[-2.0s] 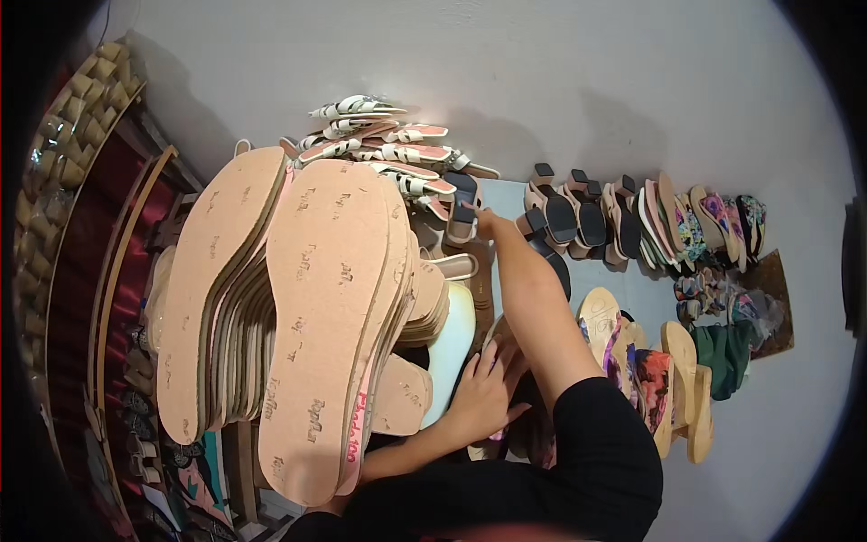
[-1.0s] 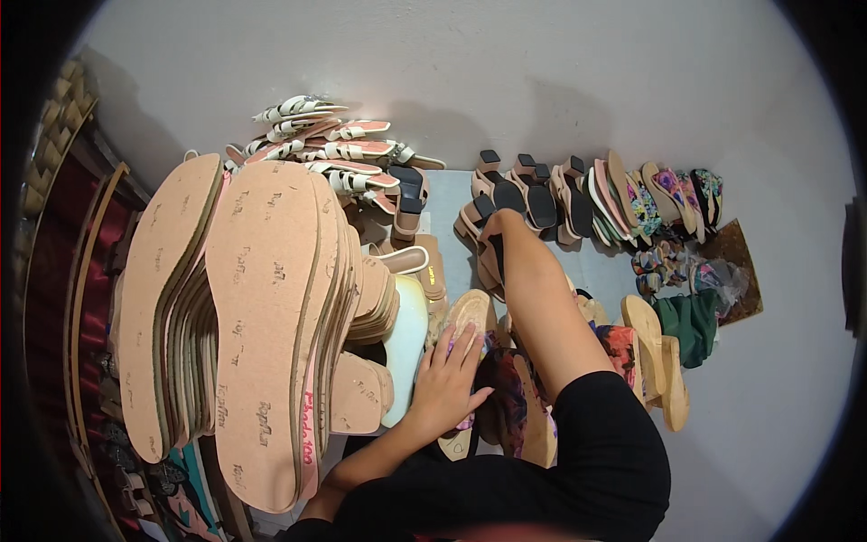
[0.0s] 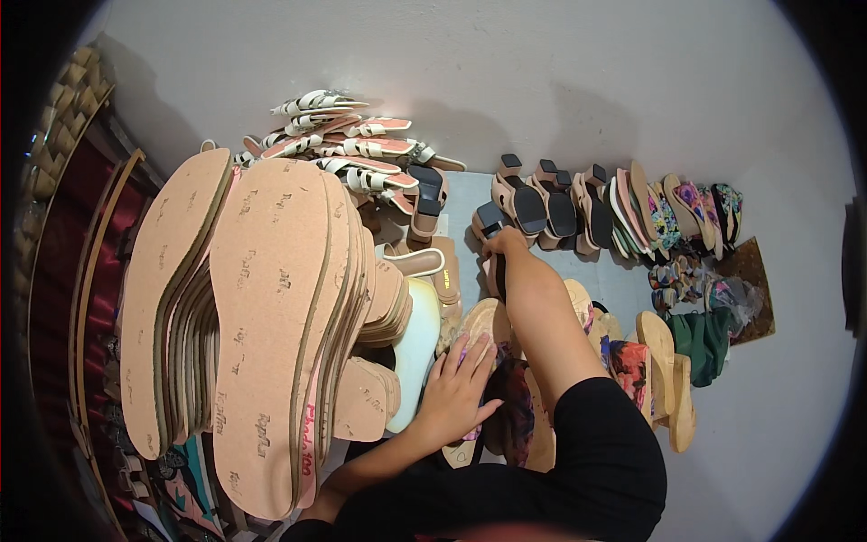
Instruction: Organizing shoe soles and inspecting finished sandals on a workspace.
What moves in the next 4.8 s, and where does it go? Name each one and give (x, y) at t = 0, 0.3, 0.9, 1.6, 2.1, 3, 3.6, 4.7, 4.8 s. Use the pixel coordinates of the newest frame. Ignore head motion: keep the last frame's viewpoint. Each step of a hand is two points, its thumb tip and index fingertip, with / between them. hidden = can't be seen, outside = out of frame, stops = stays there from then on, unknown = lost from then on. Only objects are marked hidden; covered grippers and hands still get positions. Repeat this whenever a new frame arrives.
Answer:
pair of beige block-heel sandals: (493, 249) (486, 214) (484, 214) (482, 200) stops
beige block-heel sandal: (428, 192) (428, 192) (428, 192) (428, 192) (416, 195) (459, 200) (615, 216) hidden hidden
beige block-heel sandal: (424, 225) (424, 225) (424, 225) (424, 225) (414, 227) (456, 225) (587, 241) outside outside
right hand: (485, 255)/(502, 246) (476, 213)/(492, 206) (474, 223)/(506, 201) (462, 228)/(495, 232) (438, 192)/(457, 198) (459, 197)/(461, 204) (627, 218)/(610, 195) (690, 474)/(706, 413) (710, 465)/(751, 414)

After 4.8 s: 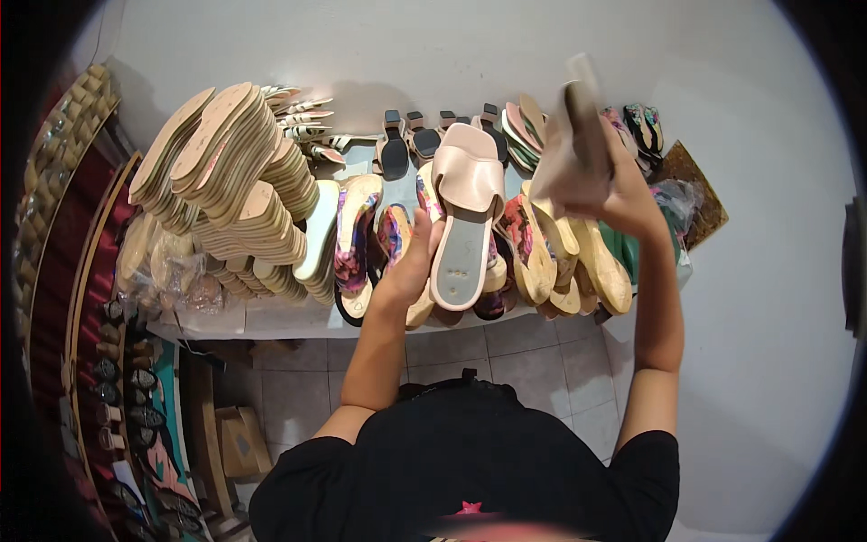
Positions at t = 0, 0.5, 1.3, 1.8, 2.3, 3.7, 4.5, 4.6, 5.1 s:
beige block-heel sandal: (576, 142) (568, 239) (507, 219) (376, 143) (269, 43) (330, 131) (331, 122) (331, 122) (324, 110)
beige block-heel sandal: (465, 214) (466, 239) (412, 177) (410, 142) (323, 48) (354, 175) (358, 166) (357, 166) (356, 158)
left hand: (425, 211)/(476, 226) (432, 223)/(482, 221) (471, 238)/(457, 205) (461, 228)/(417, 170) (390, 129)/(345, 75) (372, 273)/(375, 257) stops
right hand: (559, 197)/(565, 127) (510, 195)/(476, 194) (473, 166)/(480, 147) (422, 121)/(423, 124) (348, 33)/(360, 33) (353, 169)/(383, 153) (367, 184)/(389, 157) (370, 182)/(389, 159) (363, 174)/(385, 152)

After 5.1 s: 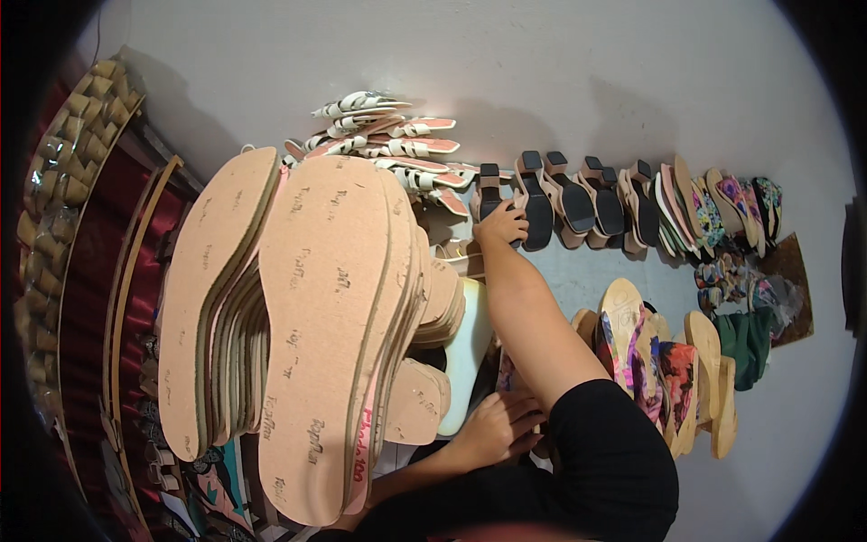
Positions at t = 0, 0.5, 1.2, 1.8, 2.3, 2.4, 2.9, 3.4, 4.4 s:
beige block-heel sandal: (478, 207) hidden hidden hidden hidden hidden (484, 235) stops
white rhinestone flat sandal: (465, 171) (465, 171) (462, 161) (461, 162) (461, 157) (466, 157) (529, 154) (484, 192) (613, 209)
left hand: (533, 437)/(539, 419) (528, 438)/(533, 420) (513, 442)/(509, 437) (529, 438)/(531, 428) (521, 446)/(525, 429) (524, 445)/(531, 428) (534, 438)/(544, 424) (537, 439)/(545, 425) (536, 448)/(547, 436)
right hand: (484, 228)/(514, 202) (468, 194)/(483, 176) (451, 184)/(459, 172) (450, 178)/(449, 171) (460, 144)/(482, 144) (472, 140)/(495, 139) (488, 173)/(489, 171) (463, 209)/(458, 207) (579, 148)/(590, 145)

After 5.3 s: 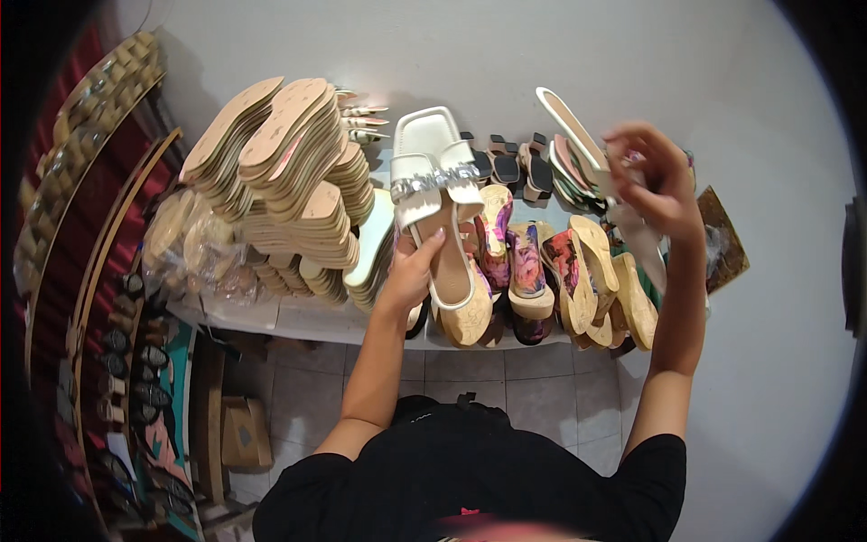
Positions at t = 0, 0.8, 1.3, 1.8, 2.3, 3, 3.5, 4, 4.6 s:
white rhinestone flat sandal: (438, 201) (429, 228) (437, 218) (407, 252) (445, 231) (471, 171) (468, 202) (464, 211) (472, 203)
white rhinestone flat sandal: (603, 176) (512, 320) (493, 320) (421, 326) (409, 304) (468, 233) (467, 256) stops
white rhinestone flat sandal: (381, 198) (381, 198) (381, 198) (381, 198) (381, 198) (381, 198) (385, 198) (372, 204) (389, 181)
left hand: (438, 224)/(455, 221) (400, 285)/(455, 247) (458, 298)/(468, 253) (409, 362)/(386, 285) (384, 320)/(376, 253) (458, 239)/(447, 218) (459, 263)/(447, 241) (461, 266)/(448, 248) (465, 257)/(454, 240)
right hand: (620, 192)/(603, 140) (487, 329)/(478, 326) (464, 332)/(466, 292) (439, 332)/(487, 251) (406, 330)/(429, 286) (469, 166)/(466, 165) (407, 211)/(404, 211) (409, 225)/(400, 224) (411, 166)/(402, 170)

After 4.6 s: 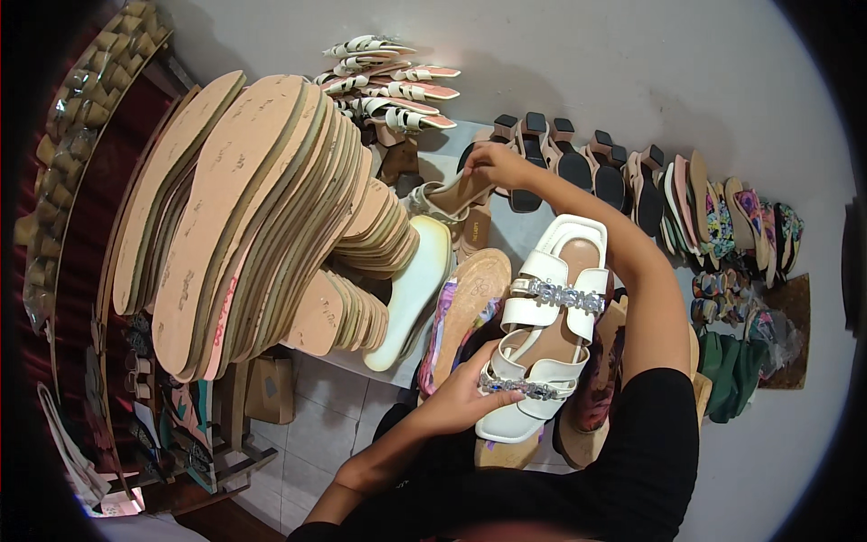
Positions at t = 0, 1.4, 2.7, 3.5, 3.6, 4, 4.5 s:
white rhinestone flat sandal: (557, 298) (196, 387) (200, 80) (312, 87) (315, 88) (299, 87) (196, 107)
white rhinestone flat sandal: (527, 382) (217, 435) (186, 120) (298, 101) (305, 99) (287, 96) (253, 106)
white rhinestone flat sandal: (447, 196) hidden (149, 198) (189, 160) (189, 157) (172, 159) (180, 128)
left hand: (522, 395)/(516, 345) (226, 442)/(211, 396) (177, 123)/(183, 107) (289, 101)/(285, 92) (297, 106)/(296, 91) (290, 111)/(290, 91) (239, 124)/(269, 98)
right hand: (483, 171)/(470, 173) (116, 376)/(110, 224) (210, 229)/(224, 198) (231, 213)/(253, 189) (231, 211)/(254, 187) (223, 192)/(246, 179) (214, 149)/(233, 125)

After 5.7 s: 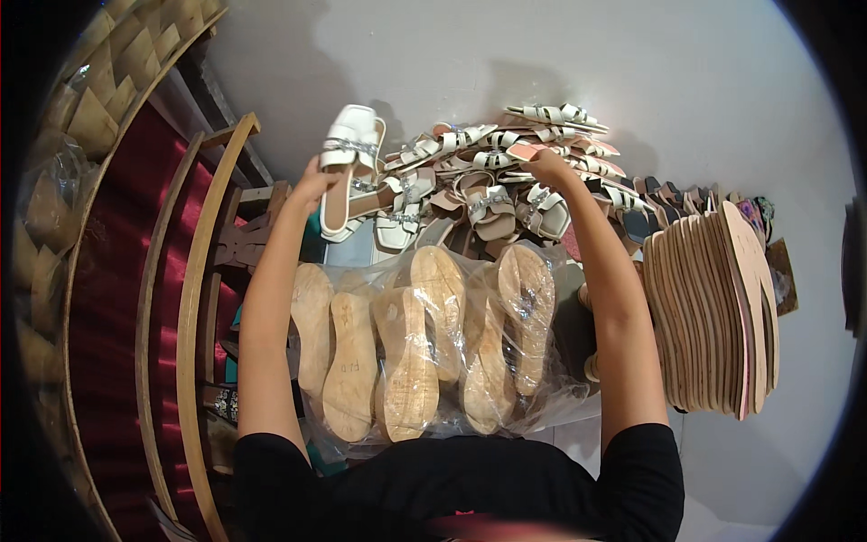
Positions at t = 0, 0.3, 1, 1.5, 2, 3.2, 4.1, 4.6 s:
white rhinestone flat sandal: (347, 169) (422, 179) (513, 144) (513, 152) (437, 231) (487, 186) hidden hidden
white rhinestone flat sandal: (386, 198) (392, 197) (402, 196) (380, 184) (389, 111) (462, 121) hidden hidden
left hand: (340, 175)/(334, 156) (396, 192)/(413, 166) (383, 203)/(383, 191) (377, 185)/(374, 195) (374, 129)/(420, 130) (478, 165)/(485, 167) (563, 156)/(517, 165) (682, 468)/(649, 451)
right hand: (519, 170)/(527, 166) (463, 156)/(465, 147) (574, 131)/(564, 138) (554, 166)/(559, 153) (482, 285)/(486, 217) (512, 284)/(546, 247) (620, 447)/(619, 435) (731, 425)/(732, 414)

